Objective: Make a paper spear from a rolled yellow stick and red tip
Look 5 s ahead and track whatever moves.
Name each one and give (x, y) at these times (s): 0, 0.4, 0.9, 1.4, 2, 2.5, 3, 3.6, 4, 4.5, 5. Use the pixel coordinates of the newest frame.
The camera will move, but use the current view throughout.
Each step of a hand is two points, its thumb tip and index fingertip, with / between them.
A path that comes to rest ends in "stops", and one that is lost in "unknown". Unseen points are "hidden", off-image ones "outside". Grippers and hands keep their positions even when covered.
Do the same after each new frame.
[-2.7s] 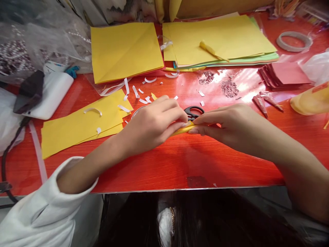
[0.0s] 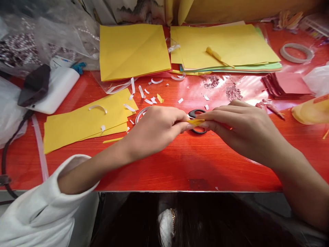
left hand: (192, 125)/(190, 129) (189, 124)/(191, 125) (190, 120)/(190, 123) (187, 123)/(193, 120) (189, 127)/(193, 124) (188, 125)/(193, 123) (191, 125)/(192, 123) (190, 124)/(190, 124) (189, 119)/(190, 118) (192, 122)/(193, 118) (192, 125)/(193, 120)
right hand: (210, 121)/(198, 122) (205, 124)/(199, 125) (202, 124)/(197, 123) (205, 123)/(197, 125) (202, 124)/(197, 124) (203, 124)/(197, 124) (204, 124)/(196, 124) (205, 124)/(196, 126) (207, 121)/(199, 122) (206, 123)/(199, 124) (204, 125)/(198, 125)

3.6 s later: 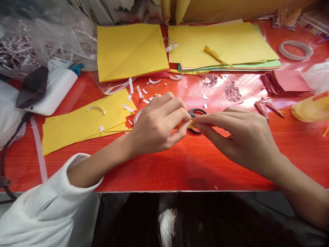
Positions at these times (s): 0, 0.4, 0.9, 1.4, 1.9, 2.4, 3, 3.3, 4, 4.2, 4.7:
rolled yellow paper stick: (190, 124) (184, 122) (193, 122) (193, 124) (193, 126) (182, 120) (185, 119) (186, 116) (194, 119) (195, 122) (193, 125)
left hand: (188, 123)/(188, 124) (187, 118)/(188, 117) (189, 122)/(191, 118) (190, 125)/(190, 120) (190, 125)/(189, 123) (179, 103)/(179, 108) (184, 118)/(177, 125) (183, 121)/(183, 125) (188, 125)/(196, 120) (188, 127)/(199, 119) (180, 128)/(198, 125)
right hand: (202, 123)/(193, 125) (204, 120)/(197, 122) (203, 122)/(197, 124) (201, 124)/(196, 125) (200, 125)/(194, 125) (207, 118)/(202, 118) (206, 117)/(199, 116) (206, 118)/(201, 114) (215, 117)/(206, 119) (214, 118)/(206, 122) (212, 121)/(203, 123)

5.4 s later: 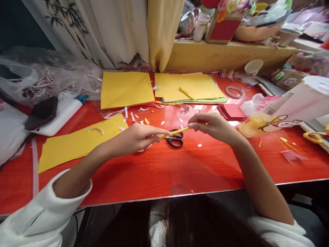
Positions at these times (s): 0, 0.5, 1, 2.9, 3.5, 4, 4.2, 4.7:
rolled yellow paper stick: (174, 132) (175, 126) (178, 113) (161, 91) (172, 140) (168, 149) (169, 151) (171, 151)
left hand: (158, 140)/(169, 134) (169, 133)/(165, 144) (152, 123)/(150, 131) (162, 126)/(165, 123) (151, 110)/(155, 115) (158, 121)/(155, 131) (160, 125)/(156, 133) (163, 129)/(157, 136)
right hand: (190, 124)/(190, 127) (203, 106)/(194, 108) (218, 96)/(212, 96) (200, 131)/(188, 112) (167, 137)/(159, 142) (158, 134)/(153, 147) (158, 134)/(156, 149) (159, 134)/(158, 149)

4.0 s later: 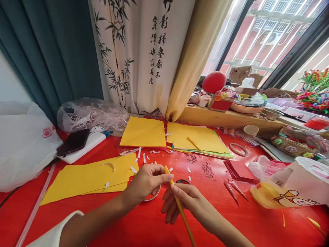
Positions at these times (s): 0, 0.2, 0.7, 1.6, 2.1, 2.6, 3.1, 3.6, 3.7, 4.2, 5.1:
rolled yellow paper stick: (180, 207) (181, 210) (182, 211) (187, 208) (185, 206) (180, 212) (212, 239) outside outside outside (242, 236)
red paper cone: (231, 191) (231, 191) (231, 191) (231, 191) (231, 191) (231, 191) (231, 191) (232, 193) (230, 197) (216, 168) (204, 169)
left hand: (173, 173)/(168, 182) (175, 177)/(168, 184) (176, 182)/(169, 187) (171, 173)/(167, 177) (173, 177)/(169, 181) (175, 183)/(168, 189) (173, 160)/(170, 170) (240, 187)/(240, 188) (237, 188)/(238, 186) (218, 172)/(215, 168) (195, 152)/(198, 164)
right hand: (171, 187)/(164, 200) (171, 186)/(166, 202) (172, 186)/(168, 203) (171, 187)/(169, 196) (172, 187)/(170, 197) (170, 191)/(169, 206) (199, 211)/(188, 212) (247, 222)/(236, 224) (248, 224)/(235, 221) (233, 201)/(226, 201) (208, 178)/(204, 181)

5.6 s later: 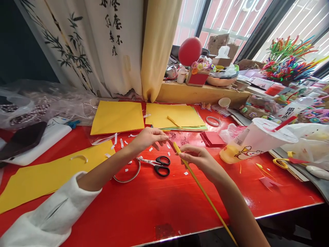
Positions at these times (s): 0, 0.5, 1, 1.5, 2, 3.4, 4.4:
rolled yellow paper stick: (204, 193) (203, 194) (203, 195) (204, 195) (206, 195) (197, 178) (187, 193)
left hand: (170, 137)/(170, 141) (168, 139)/(167, 142) (173, 142)/(173, 147) (175, 141)/(176, 150) (175, 142)/(180, 153) (173, 129)/(180, 137) (181, 143)/(179, 148)
right hand: (180, 154)/(178, 156) (181, 156)/(181, 165) (179, 157)/(179, 165) (179, 157)/(179, 164) (180, 156)/(184, 166) (183, 152)/(182, 158) (178, 154)/(176, 159)

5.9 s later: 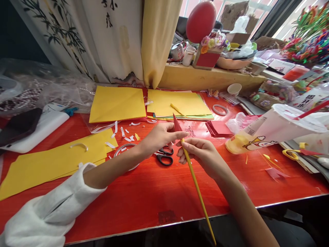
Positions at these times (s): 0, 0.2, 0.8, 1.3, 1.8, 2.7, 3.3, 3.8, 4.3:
rolled yellow paper stick: (198, 190) (197, 192) (198, 193) (213, 180) (232, 202) (197, 173) (196, 178) stops
red paper cone: (177, 128) (176, 128) (181, 126) (196, 117) hidden hidden hidden hidden hidden
red paper cone: hidden hidden hidden hidden (213, 160) (170, 107) (167, 115) (165, 121) (168, 123)
left hand: (189, 133)/(183, 139) (188, 135)/(181, 141) (186, 127)/(184, 133) (186, 107)/(187, 131) (209, 157)/(209, 155) (167, 111)/(168, 107) (168, 118)/(170, 124) (166, 127)/(177, 119) (164, 127)/(176, 128)
right hand: (184, 144)/(179, 147) (183, 145)/(178, 149) (186, 143)/(179, 147) (205, 142)/(200, 141) (235, 170)/(234, 164) (173, 132)/(172, 132) (175, 134)/(173, 131) (175, 133)/(172, 131) (175, 133)/(170, 133)

